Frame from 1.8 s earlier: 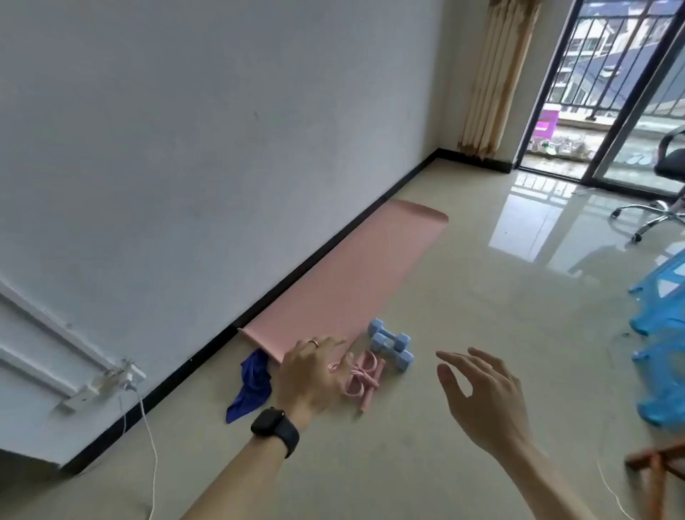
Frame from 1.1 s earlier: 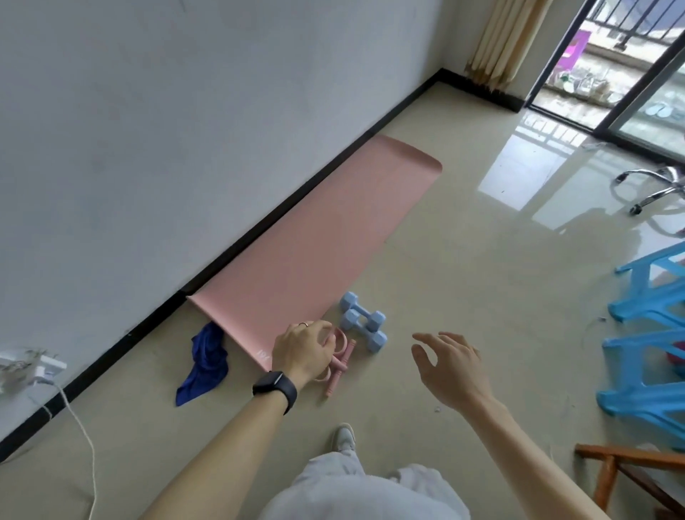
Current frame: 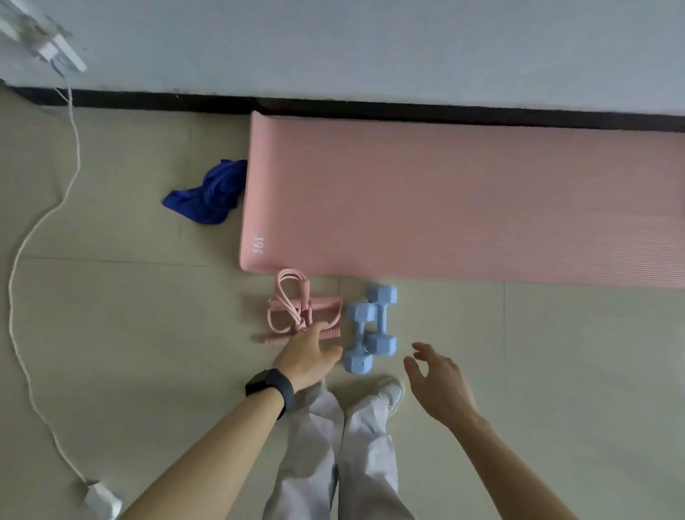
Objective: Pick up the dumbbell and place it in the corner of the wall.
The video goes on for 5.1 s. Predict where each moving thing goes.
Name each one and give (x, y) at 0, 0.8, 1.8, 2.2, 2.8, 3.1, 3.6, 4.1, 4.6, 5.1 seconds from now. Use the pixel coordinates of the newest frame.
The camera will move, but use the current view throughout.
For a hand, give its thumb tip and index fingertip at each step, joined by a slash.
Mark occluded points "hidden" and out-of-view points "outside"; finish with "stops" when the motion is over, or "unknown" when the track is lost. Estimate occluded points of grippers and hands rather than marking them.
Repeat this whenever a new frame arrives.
light blue dumbbell: (360, 338) (359, 337) (541, 448) hidden hidden hidden hidden hidden outside outside
light blue dumbbell: (382, 319) (382, 321) outside hidden hidden hidden hidden hidden outside outside
left hand: (339, 346)/(329, 322) (362, 330)/(361, 328) (583, 410)/(553, 418) unknown
right hand: (410, 356)/(414, 342) (376, 316)/(380, 316) outside unknown

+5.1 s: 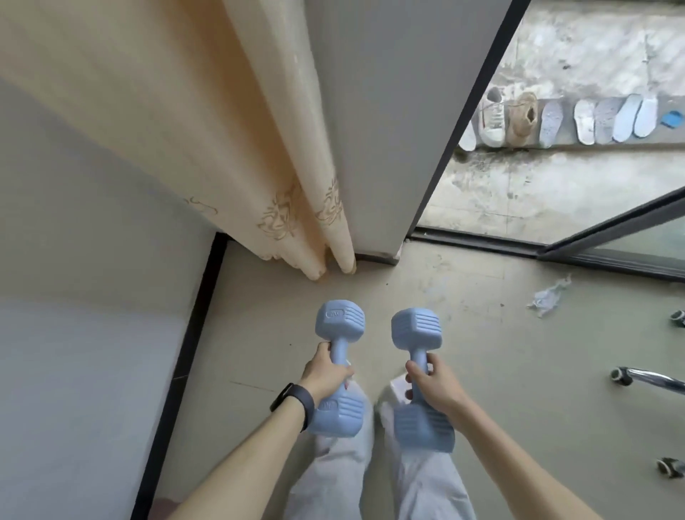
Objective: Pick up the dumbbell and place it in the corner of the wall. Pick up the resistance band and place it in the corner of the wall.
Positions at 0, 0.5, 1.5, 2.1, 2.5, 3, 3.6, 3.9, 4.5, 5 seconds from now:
light blue dumbbell: (338, 369) (355, 334) (360, 288) (362, 284) (359, 287) (352, 285) (354, 288) (354, 288) (354, 288) hidden
light blue dumbbell: (420, 378) (397, 338) (385, 289) (384, 286) (383, 289) (375, 288) (378, 291) (378, 291) (378, 291) hidden
left hand: (352, 371)/(342, 354) (359, 341)/(354, 333) (361, 285)/(357, 279) (363, 300)/(356, 291) (359, 294)/(355, 293) (352, 291)/(346, 284) (346, 332)/(352, 319) (334, 292)/(339, 273) (166, 514)/(120, 472) unknown
right hand: (408, 365)/(413, 370) (392, 345)/(397, 344) (382, 293)/(384, 282) (378, 301)/(390, 295) (380, 300)/(386, 287) (373, 297)/(380, 285) (390, 339)/(389, 337) (391, 289)/(389, 279) (262, 429)/(233, 394) unknown

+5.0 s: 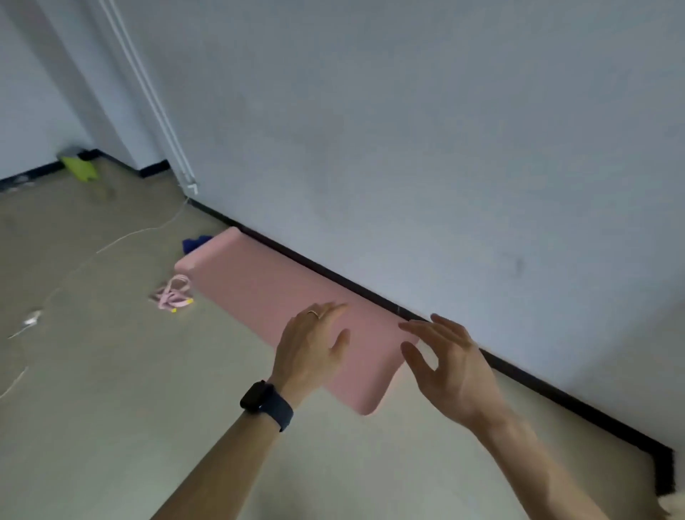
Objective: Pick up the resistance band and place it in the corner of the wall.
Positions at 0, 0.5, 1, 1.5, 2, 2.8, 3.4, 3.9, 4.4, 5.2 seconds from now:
pink pedal resistance band: (173, 294) (173, 294) (173, 294) (173, 294) (173, 294) (173, 294) (173, 294) (172, 301) (148, 279) (128, 203)
left hand: (346, 328)/(347, 302) (35, 326)/(39, 301) outside outside (23, 221)/(32, 216) (82, 227)/(90, 228) (124, 275)/(137, 273) (142, 303)/(154, 303) (128, 274)/(136, 273) (105, 186)/(115, 182)
right hand: (407, 348)/(402, 327) (96, 318)/(103, 303) (58, 259)/(59, 248) (55, 230)/(56, 225) (62, 209)/(68, 206) (104, 222)/(113, 225) (139, 280)/(151, 281) (157, 314)/(164, 308) (142, 285)/(147, 284) (84, 208)/(98, 201)

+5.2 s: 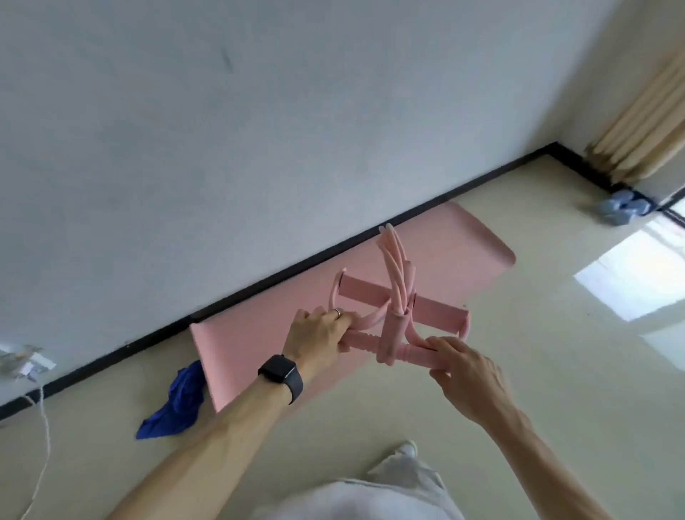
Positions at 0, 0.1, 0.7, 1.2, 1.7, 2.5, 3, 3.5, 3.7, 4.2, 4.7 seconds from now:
pink pedal resistance band: (398, 309) (436, 291) outside outside outside outside (664, 116) (636, 139) (623, 152) (594, 174) (593, 186)
left hand: (350, 336)/(358, 307) (381, 316)/(393, 287) (637, 224)/(672, 191) (656, 152)/(672, 129) (681, 126)/outside (675, 115)/(670, 114) (650, 113)/(643, 115) (617, 137)/(614, 142) (603, 150)/(602, 156) (573, 171)/(577, 173) (569, 182)/(574, 184)
right hand: (432, 374)/(423, 342) (458, 361)/(461, 327) outside outside outside outside (673, 131)/(669, 137) (641, 153)/(638, 158) (627, 165)/(625, 170) (593, 186)/(594, 188) (593, 200)/(597, 198)

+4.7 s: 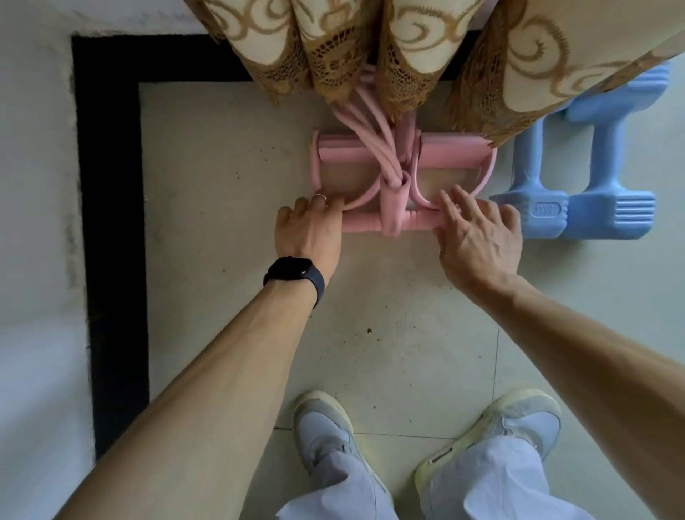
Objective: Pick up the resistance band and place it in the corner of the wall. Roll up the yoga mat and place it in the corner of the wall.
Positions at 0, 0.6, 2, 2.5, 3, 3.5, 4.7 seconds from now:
pink pedal resistance band: (398, 166) (393, 180) (393, 180) hidden hidden hidden hidden
left hand: (317, 228)/(333, 197) (282, 466)/(296, 328) unknown
right hand: (446, 228)/(447, 190) outside/(599, 423) unknown

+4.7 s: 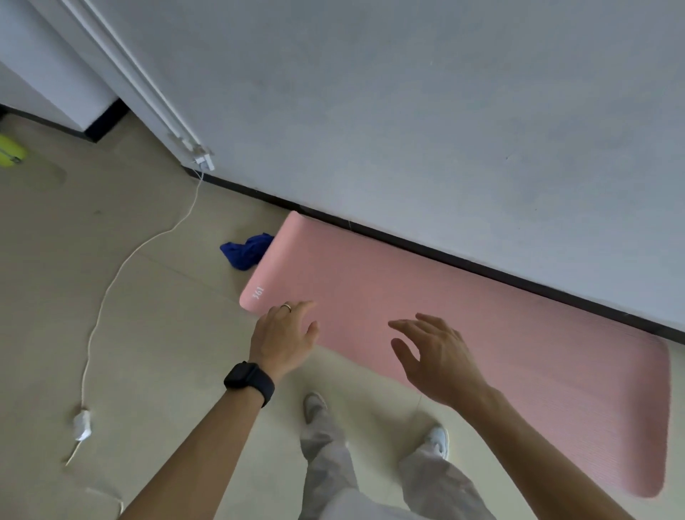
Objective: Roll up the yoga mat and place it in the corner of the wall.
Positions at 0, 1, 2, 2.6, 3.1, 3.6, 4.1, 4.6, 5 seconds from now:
pink yoga mat: (460, 332) (460, 332) (323, 275) (314, 272) (315, 274) (316, 276) (317, 278) (324, 283) (336, 288)
left hand: (315, 321)/(313, 300) (283, 289)/(279, 279) (273, 262)/(268, 263) (279, 271)/(275, 268) (281, 264)/(277, 262) (290, 275)/(286, 265) (290, 271)/(284, 266) (302, 279)/(300, 272) (317, 289)/(305, 280)
right hand: (395, 339)/(389, 320) (309, 291)/(312, 283) (303, 289)/(300, 277) (277, 254)/(284, 256) (284, 258)/(285, 256) (292, 258)/(298, 258) (296, 261)/(308, 261) (319, 278)/(308, 265) (320, 279)/(307, 264)

